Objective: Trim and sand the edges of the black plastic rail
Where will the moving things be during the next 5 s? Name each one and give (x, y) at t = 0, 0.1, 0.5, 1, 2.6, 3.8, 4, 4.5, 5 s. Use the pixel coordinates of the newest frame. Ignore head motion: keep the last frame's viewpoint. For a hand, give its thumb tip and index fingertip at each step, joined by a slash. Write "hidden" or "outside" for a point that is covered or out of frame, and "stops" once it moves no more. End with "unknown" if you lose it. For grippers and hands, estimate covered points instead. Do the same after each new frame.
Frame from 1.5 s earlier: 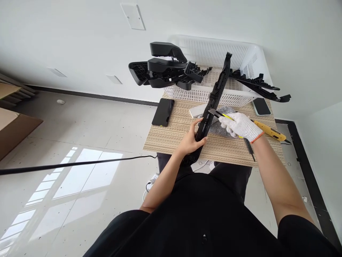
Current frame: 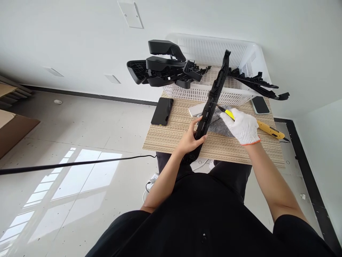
long black plastic rail: (209, 108) (210, 108) (209, 108) (210, 109) (204, 126) (198, 132) stops
yellow and black utility knife: (227, 112) (224, 118) (227, 111) (223, 117) (222, 116) (218, 125) (217, 126) (218, 131) (219, 132)
left hand: (208, 136)/(202, 118) (208, 136)/(202, 118) (208, 136)/(201, 118) (207, 136)/(201, 118) (213, 120)/(209, 116) (208, 130)/(202, 123) stops

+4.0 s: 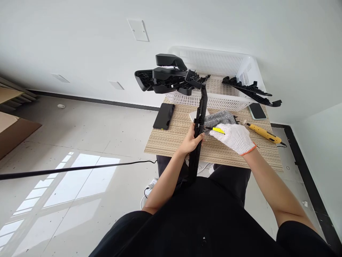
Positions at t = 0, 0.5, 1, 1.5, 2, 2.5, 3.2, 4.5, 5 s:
yellow and black utility knife: (216, 130) (217, 135) (218, 136) (214, 136) (216, 135) (214, 137) (218, 134) (217, 116) (216, 116)
left hand: (206, 133)/(201, 127) (206, 134)/(201, 129) (206, 134)/(201, 129) (206, 135)/(201, 130) (205, 135)/(201, 130) (206, 135)/(201, 130) (205, 115)/(204, 113) (206, 127)/(202, 123) (205, 128)/(201, 123)
right hand: (210, 132)/(218, 131) (211, 136)/(215, 134) (211, 136)/(216, 133) (210, 137)/(216, 134) (210, 136)/(216, 134) (209, 137)/(215, 134) (212, 134)/(217, 131) (212, 121)/(218, 124) (209, 120)/(215, 123)

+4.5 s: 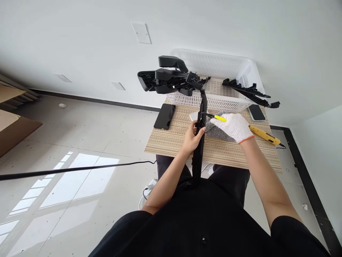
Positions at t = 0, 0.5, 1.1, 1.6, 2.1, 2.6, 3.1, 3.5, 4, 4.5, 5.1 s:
long black plastic rail: (200, 138) (199, 138) (223, 123) (230, 120) (232, 120) (214, 124) (212, 127) (212, 125) (211, 126) (213, 123) (201, 133)
yellow and black utility knife: (217, 117) (216, 117) (239, 114) (247, 113) (247, 114) (224, 106) (222, 109) (222, 109) (220, 109) (224, 107) (213, 115)
left hand: (206, 127)/(202, 123) (205, 128)/(201, 123) (186, 183)/(187, 183) (196, 184)/(190, 188) (170, 181)/(173, 187) (157, 221)/(164, 213) unknown
right hand: (211, 121)/(218, 124) (209, 121)/(215, 124) (219, 124)/(228, 128) (226, 122)/(235, 129) (227, 123)/(236, 130) (213, 114)/(220, 118) (211, 117)/(218, 120) (211, 118)/(218, 122) (210, 118)/(218, 122) (213, 115)/(220, 120) (207, 119)/(210, 124)

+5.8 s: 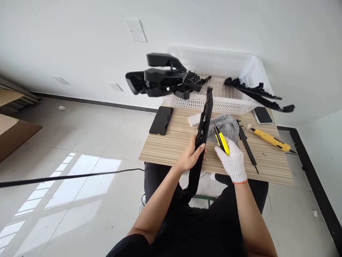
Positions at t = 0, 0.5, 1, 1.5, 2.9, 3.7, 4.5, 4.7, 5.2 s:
long black plastic rail: (200, 145) (197, 158) (195, 162) (195, 159) (194, 170) stops
yellow and black utility knife: (222, 141) (222, 130) (220, 122) (221, 123) (217, 130) stops
left hand: (204, 143)/(202, 141) (205, 148)/(202, 144) (203, 129)/(200, 126) (210, 123)/(207, 118) (199, 133)/(202, 128) (201, 137)/(203, 128) stops
right hand: (216, 145)/(219, 135) (217, 138)/(219, 136) (217, 129)/(218, 132) (219, 130)/(217, 130) (218, 135)/(220, 133) stops

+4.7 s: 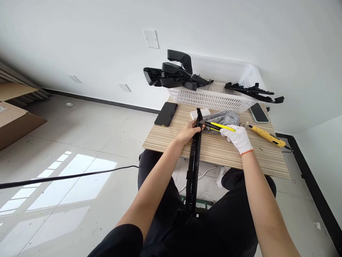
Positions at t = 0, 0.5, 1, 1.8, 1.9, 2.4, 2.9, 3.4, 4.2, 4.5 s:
left hand: (202, 129)/(203, 122) (202, 129)/(203, 122) (202, 129)/(203, 122) (202, 129)/(203, 122) (202, 129)/(203, 122) (203, 129)/(203, 122) (202, 129)/(203, 122) (202, 129)/(203, 122) (200, 124)/(201, 121) (196, 115)/(197, 121)

